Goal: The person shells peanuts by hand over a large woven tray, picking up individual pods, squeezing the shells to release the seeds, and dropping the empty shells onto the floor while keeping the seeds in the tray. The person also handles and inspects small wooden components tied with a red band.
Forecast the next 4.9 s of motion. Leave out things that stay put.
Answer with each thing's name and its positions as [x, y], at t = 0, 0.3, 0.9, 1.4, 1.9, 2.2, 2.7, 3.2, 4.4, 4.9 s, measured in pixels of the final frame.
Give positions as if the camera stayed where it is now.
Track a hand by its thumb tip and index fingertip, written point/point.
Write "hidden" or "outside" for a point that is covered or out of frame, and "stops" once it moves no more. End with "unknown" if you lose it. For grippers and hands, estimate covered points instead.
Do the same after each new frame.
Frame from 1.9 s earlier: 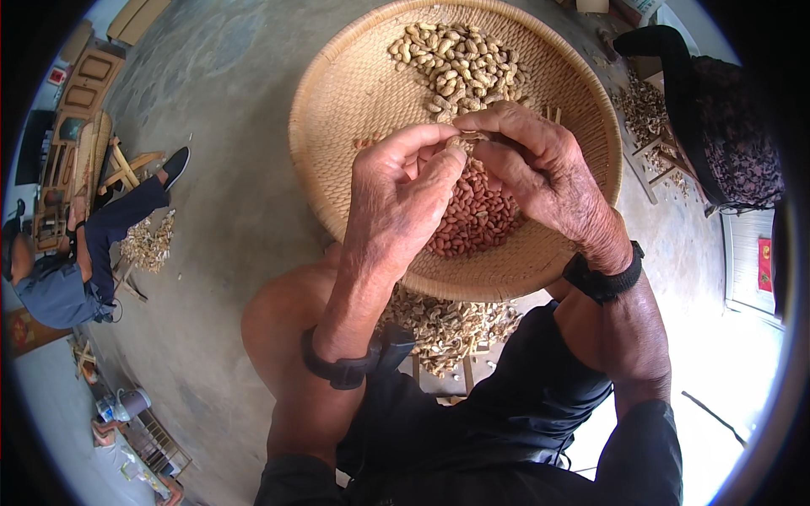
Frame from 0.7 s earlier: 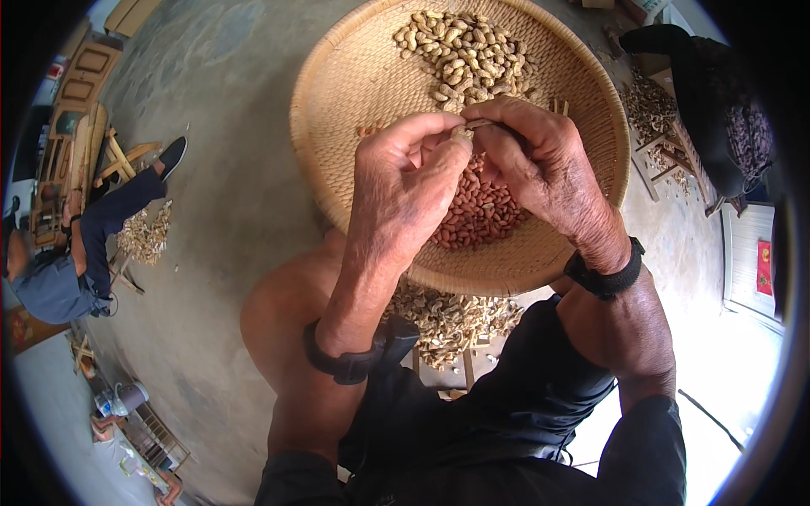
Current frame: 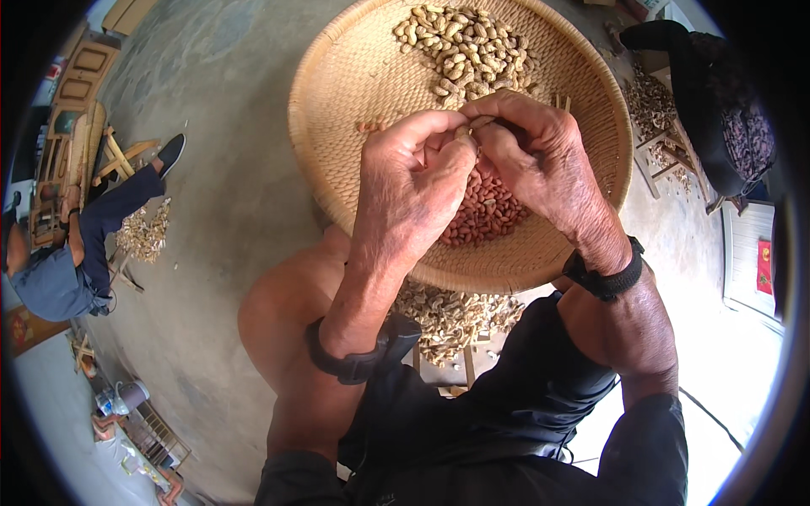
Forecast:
peanut pod: [470, 130] [468, 128] [444, 115] [425, 141] [439, 154] hidden hidden hidden hidden hidden
peanut pod: hidden hidden hidden hidden [514, 109] [469, 100] [466, 131] [450, 119] [456, 127] [446, 127]
left hand: [476, 144]/[473, 123] [469, 142]/[466, 123] [423, 117]/[441, 108] [414, 115]/[438, 114] [447, 125]/[458, 123] [438, 123]/[438, 111] [447, 117]/[455, 107] [425, 113]/[437, 117] [434, 133]/[449, 149] [431, 119]/[452, 149]
right hand: [496, 134]/[473, 120] [494, 136]/[472, 123] [509, 119]/[500, 112] [533, 103]/[529, 98] [518, 111]/[530, 111] [484, 105]/[481, 116] [481, 120]/[473, 143] [481, 114]/[463, 127] [452, 142]/[460, 148] [460, 135]/[470, 144]

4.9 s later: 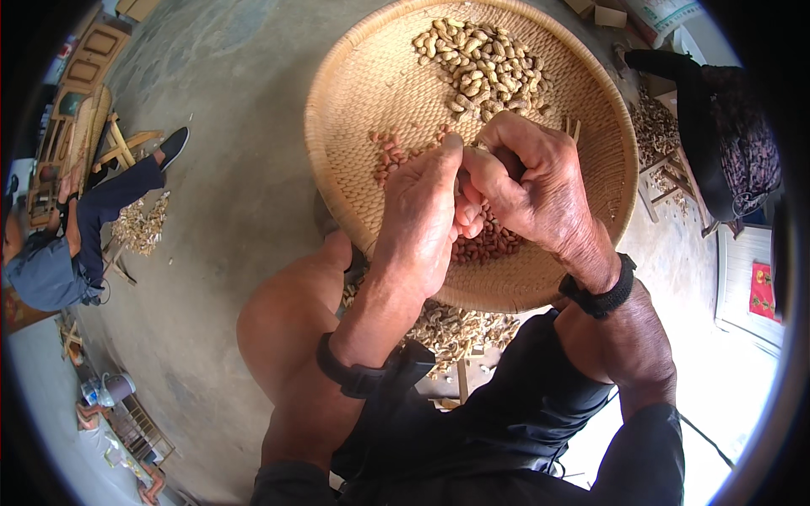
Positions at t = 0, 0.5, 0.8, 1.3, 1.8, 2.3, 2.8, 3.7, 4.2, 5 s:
peanut pod: [470, 147] [470, 152] [472, 151] [472, 146] [483, 152] [464, 156] [453, 174] [463, 185] hidden hidden
peanut pod: hidden hidden hidden hidden hidden hidden hidden [526, 126] [479, 147] [483, 149]
left hand: [455, 137]/[473, 169] [460, 141]/[473, 160] [461, 141]/[472, 161] [456, 139]/[470, 161] [473, 152]/[463, 168] [452, 135]/[480, 164] [447, 145]/[466, 168] [462, 151]/[479, 171] [465, 141]/[465, 142] [474, 134]/[489, 145]
right hand: [483, 156]/[492, 165] [484, 161]/[487, 165] [486, 159]/[485, 166] [492, 140]/[483, 153] [492, 162]/[478, 147] [490, 160]/[476, 160] [532, 105]/[526, 109] [537, 128]/[541, 125] [494, 146]/[493, 167] [494, 166]/[474, 139]

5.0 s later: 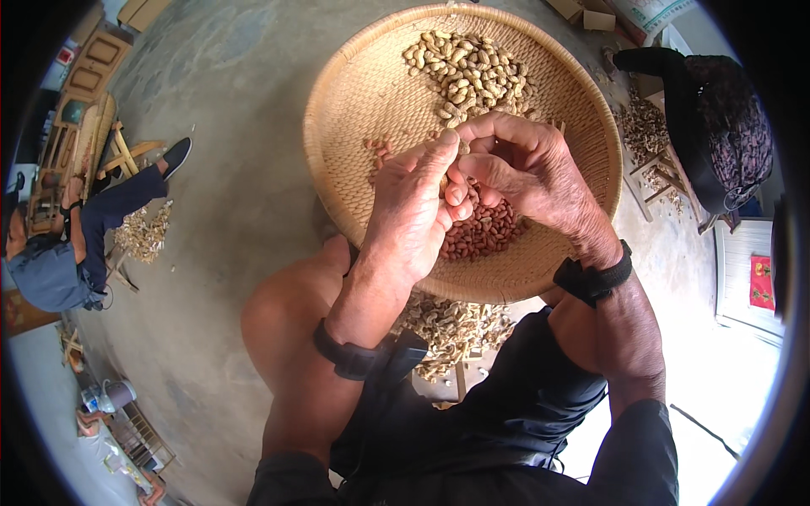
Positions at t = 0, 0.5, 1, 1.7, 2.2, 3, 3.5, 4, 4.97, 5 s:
peanut pod: [462, 148] [462, 148] [464, 154] [472, 157] [473, 157] [484, 159] [482, 156] [481, 151] [487, 152] [488, 152]
left hand: [452, 135]/[467, 144] [451, 134]/[460, 163] [457, 143]/[458, 172] [467, 152]/[466, 168] [464, 154]/[458, 184] [476, 146]/[475, 173] [470, 146]/[473, 160] [462, 152]/[466, 147] [468, 152]/[470, 134] [468, 152]/[470, 133]
right hand: [472, 163]/[453, 139] [476, 159]/[471, 160] [488, 160]/[487, 173] [477, 173]/[474, 179] [481, 161]/[489, 205] [494, 138]/[477, 166] [503, 135]/[485, 178] [500, 158]/[496, 161] [497, 167]/[491, 157] [500, 166]/[493, 154]

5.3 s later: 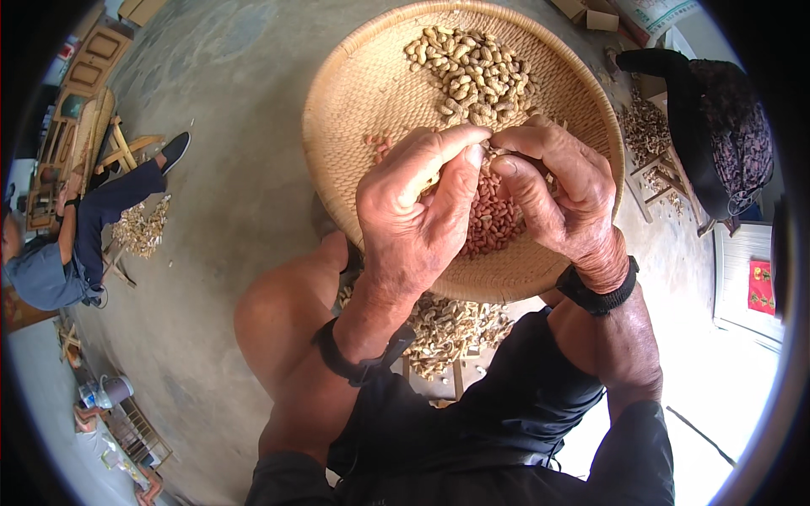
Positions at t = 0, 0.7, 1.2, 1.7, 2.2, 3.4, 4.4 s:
peanut pod: [491, 148] [487, 141] [447, 187] hidden hidden hidden hidden
peanut pod: hidden hidden hidden hidden [504, 120] [462, 142] [469, 140]
left hand: [475, 151]/[481, 129] [461, 140]/[469, 127] [439, 140]/[468, 163] [450, 148]/[459, 177] [459, 151]/[473, 177] [445, 141]/[458, 157] [454, 148]/[471, 146]
right hand: [503, 171]/[498, 157] [502, 152]/[499, 142] [467, 190]/[458, 174] [531, 106]/[528, 104] [507, 122]/[520, 119] [488, 145]/[472, 142] [476, 156]/[466, 130]

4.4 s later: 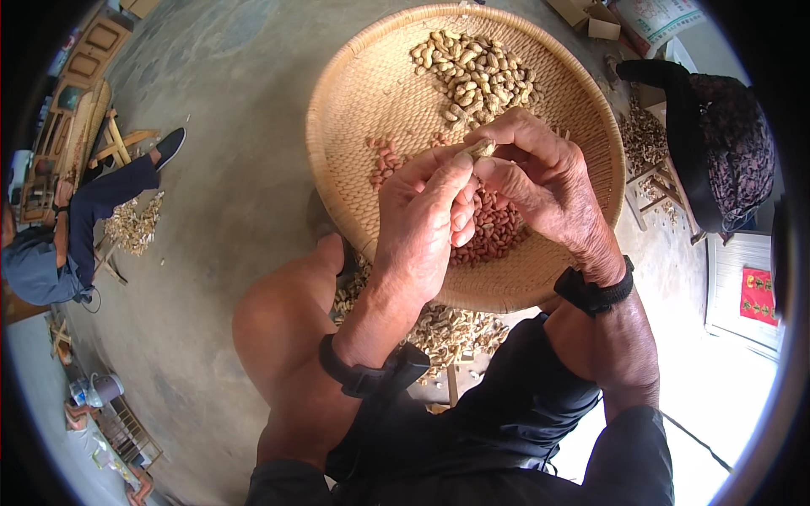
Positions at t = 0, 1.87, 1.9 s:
peanut pod: [480, 151] [500, 200] [502, 201]
left hand: [465, 158]/[481, 156] [453, 216]/[457, 199] [449, 216]/[452, 198]
right hand: [486, 167]/[476, 139] [499, 225]/[491, 207] [499, 229]/[492, 211]

